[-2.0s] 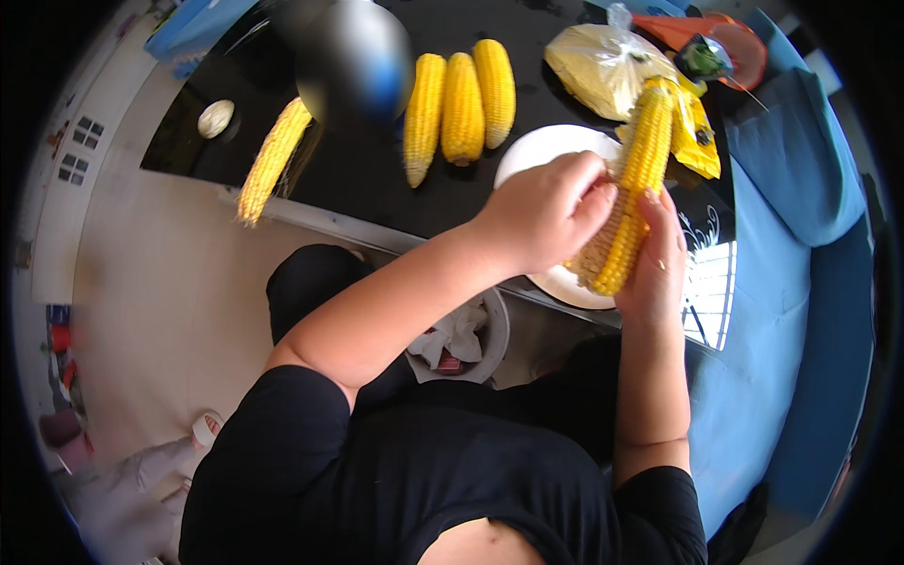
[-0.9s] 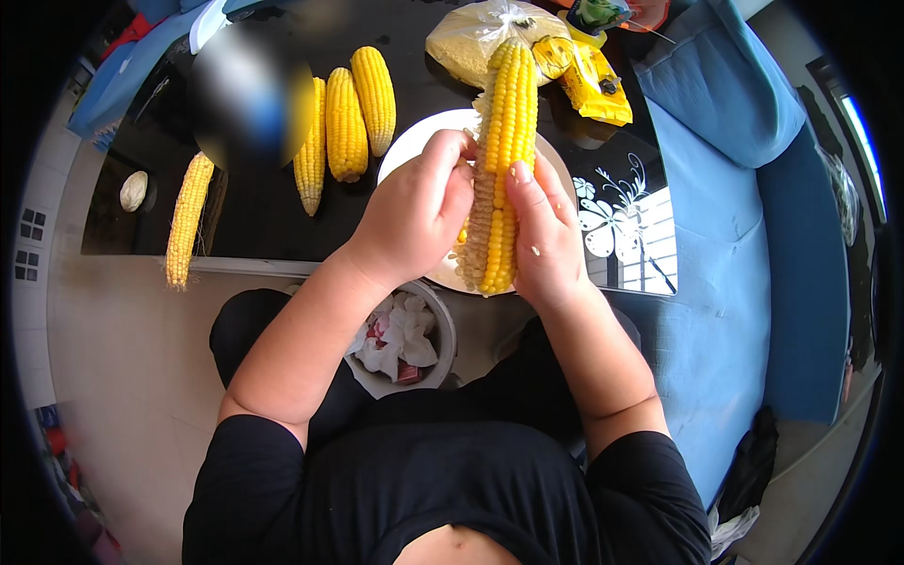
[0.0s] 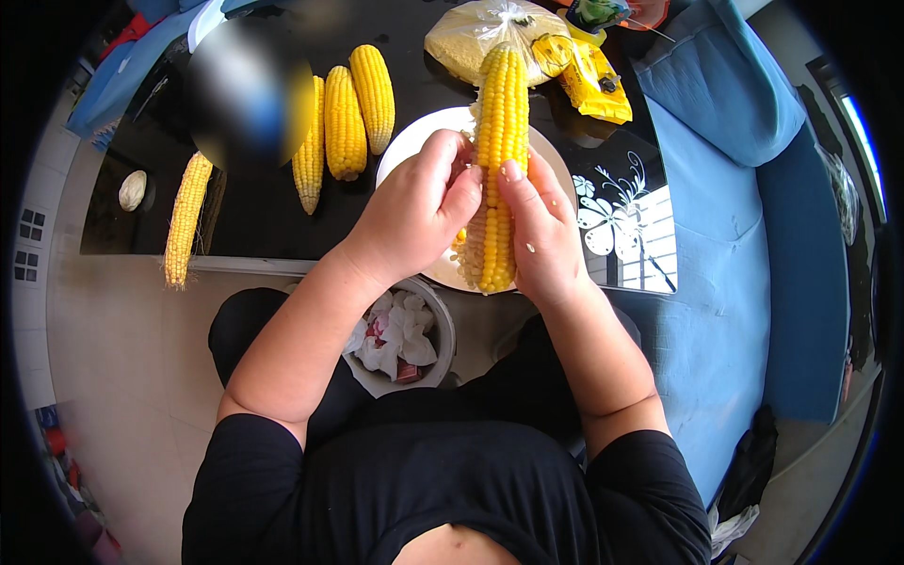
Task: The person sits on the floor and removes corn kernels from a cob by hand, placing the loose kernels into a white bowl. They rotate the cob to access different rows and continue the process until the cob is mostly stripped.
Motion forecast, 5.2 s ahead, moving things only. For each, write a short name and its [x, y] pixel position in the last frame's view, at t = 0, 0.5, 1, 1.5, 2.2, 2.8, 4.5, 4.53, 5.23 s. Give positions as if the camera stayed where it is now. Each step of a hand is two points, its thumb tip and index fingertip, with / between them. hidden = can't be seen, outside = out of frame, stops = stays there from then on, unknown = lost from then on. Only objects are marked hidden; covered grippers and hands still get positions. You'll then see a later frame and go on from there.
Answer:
partly shelled corn cob: [499, 168] [500, 167] [497, 167] [495, 172] [504, 169] [494, 178] [486, 181] stops
left hand: [476, 174]/[471, 156] [479, 171]/[475, 160] [475, 166]/[473, 162] [474, 170]/[470, 163] [475, 162]/[470, 153] [467, 169]/[465, 158] [467, 153]/[468, 153] [465, 152]/[466, 152] [452, 146]/[463, 149]
right hand: [509, 164]/[487, 136] [508, 166]/[490, 133] [506, 167]/[488, 134] [504, 170]/[486, 141] [518, 161]/[498, 130] [506, 172]/[483, 143] [498, 179]/[477, 149] [497, 180]/[477, 150] [491, 183]/[474, 149]

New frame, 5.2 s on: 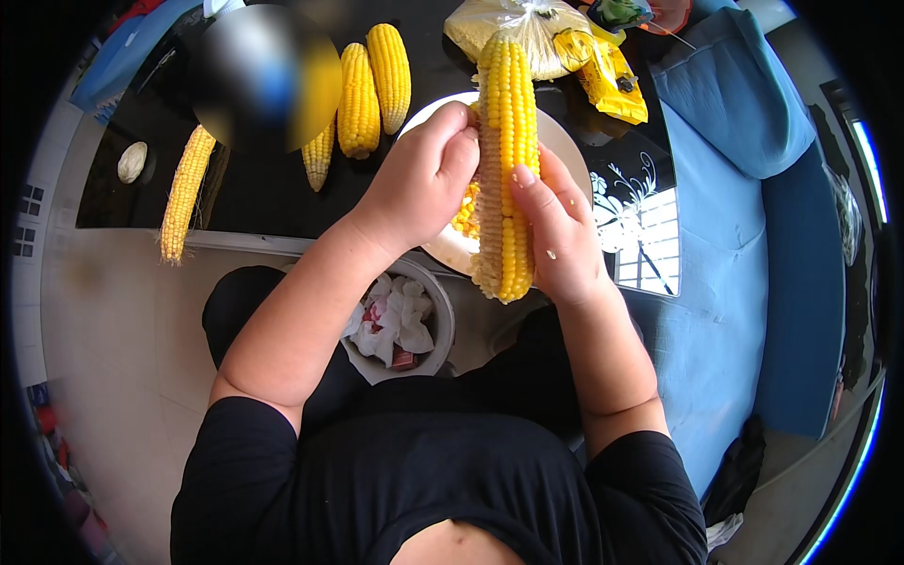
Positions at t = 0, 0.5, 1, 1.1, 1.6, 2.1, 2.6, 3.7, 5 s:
partly shelled corn cob: [506, 168] [506, 169] [501, 171] [501, 172] [507, 171] [582, 158] [567, 155] [565, 160] [548, 158]
pale corn cob with silk strands: [185, 192] [185, 192] [185, 192] [185, 192] [185, 192] [185, 192] [185, 192] [221, 214] [205, 185]
left hand: [477, 129]/[486, 133] [477, 131]/[487, 131] [478, 122]/[481, 130] [480, 125]/[482, 128] [476, 132]/[485, 125] [502, 192]/[473, 184] [289, 103]/[270, 83] [188, 249]/[227, 172] [196, 168]/[209, 141]
right hand: [517, 169]/[498, 134] [517, 173]/[499, 137] [511, 175]/[492, 139] [511, 175]/[492, 139] [522, 171]/[501, 136] [600, 152]/[580, 127] [587, 153]/[569, 128] [585, 153]/[561, 133] [566, 154]/[542, 132]

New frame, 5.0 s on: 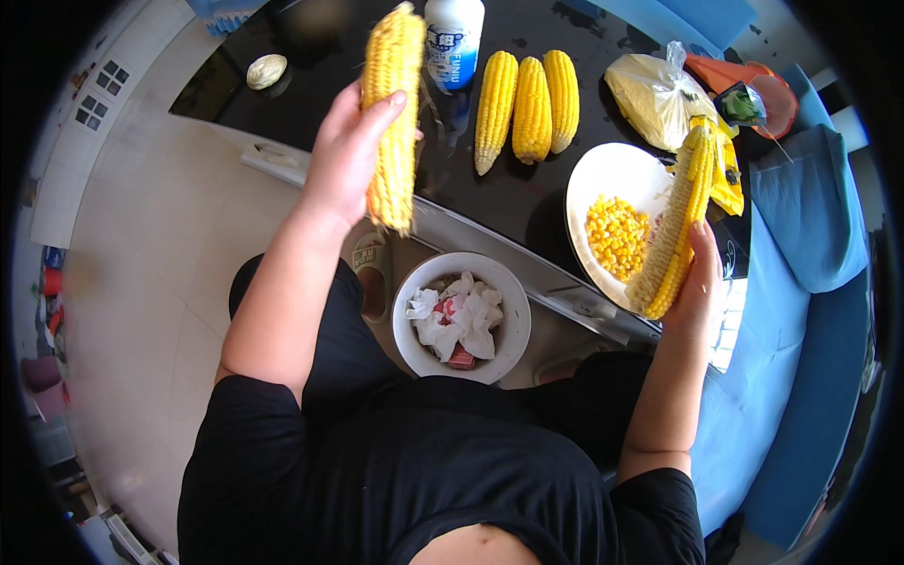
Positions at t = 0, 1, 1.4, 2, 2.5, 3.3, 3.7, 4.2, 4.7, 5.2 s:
partly shelled corn cob: [679, 223] [670, 234] [671, 256] stops
left hand: [393, 98]/[404, 81] [656, 165]/[652, 174] [681, 209]/[668, 203] [676, 195]/[667, 191] [665, 193]/[663, 183] [668, 196]/[662, 188] [670, 188]/[666, 188] [670, 183]/[663, 187] [659, 176]/[661, 183] [655, 176]/[661, 184]
right hand: [696, 225]/[679, 201] [696, 231]/[671, 199] [696, 255]/[667, 222] [693, 253]/[666, 223] [684, 253]/[663, 224] [682, 256]/[662, 225] stops

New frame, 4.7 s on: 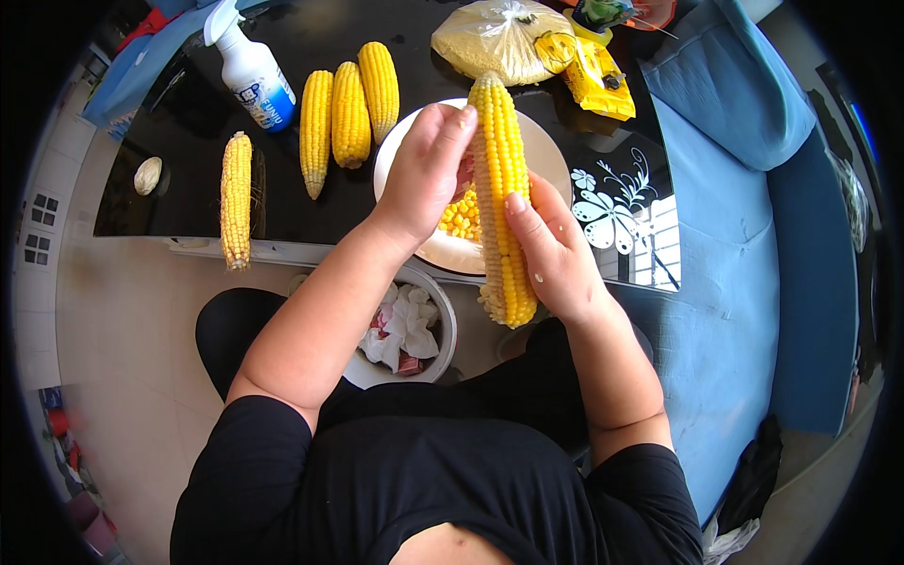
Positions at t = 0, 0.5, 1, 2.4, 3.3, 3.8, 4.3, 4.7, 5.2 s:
partly shelled corn cob: [503, 199] [502, 202] [500, 202] [501, 200] [528, 191] [569, 148] [557, 136] [547, 142] [553, 145]
left hand: [464, 119]/[476, 124] [460, 120]/[477, 124] [456, 114]/[475, 125] [452, 115]/[471, 122] [482, 133]/[485, 120] [503, 170]/[507, 158] [516, 214]/[511, 178] [501, 206]/[501, 177] [508, 217]/[506, 184]
right hand: [512, 197]/[492, 167] [511, 198]/[491, 169] [507, 202]/[490, 175] [507, 201]/[494, 171] [555, 177]/[519, 157] [597, 127]/[568, 114] [577, 110]/[556, 104] [567, 114]/[548, 110] [567, 116]/[552, 110]

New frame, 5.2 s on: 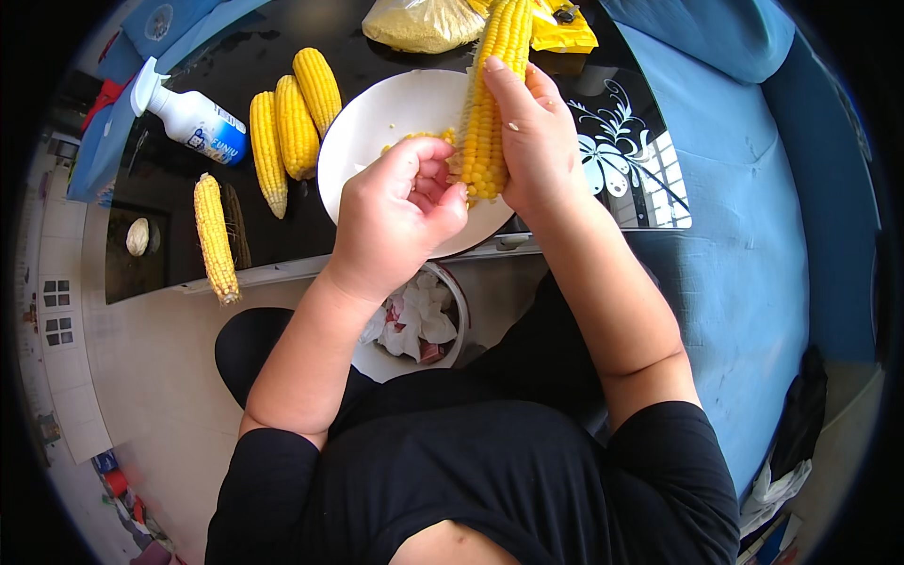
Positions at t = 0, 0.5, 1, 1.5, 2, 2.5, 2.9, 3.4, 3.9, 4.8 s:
left hand: [463, 188]/[452, 153] [440, 175]/[445, 153] [460, 184]/[454, 146] [439, 175]/[449, 137] [430, 147]/[436, 133] [459, 174]/[456, 141] [444, 167]/[446, 143] [442, 159]/[450, 140] [458, 170]/[454, 138] [462, 171]/[460, 133]
right hand: [494, 60]/[485, 59] [493, 57]/[486, 56] [511, 54]/[496, 44] [513, 55]/[512, 38] [520, 52]/[502, 49] [505, 56]/[491, 53] [504, 59]/[488, 61] [499, 62]/[486, 67] [496, 63]/[484, 62] [489, 68]/[476, 72]

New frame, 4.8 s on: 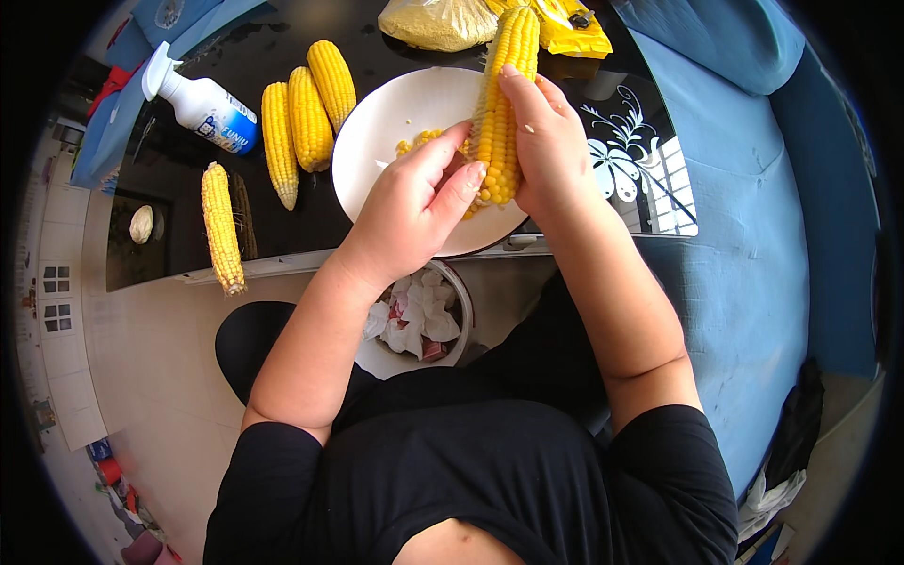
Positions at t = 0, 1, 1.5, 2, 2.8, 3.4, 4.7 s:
left hand: [480, 170]/[478, 132] [452, 158]/[471, 134] [463, 158]/[461, 123] [465, 171]/[467, 139] [456, 160]/[463, 139] [453, 162]/[460, 139] [457, 155]/[460, 143]

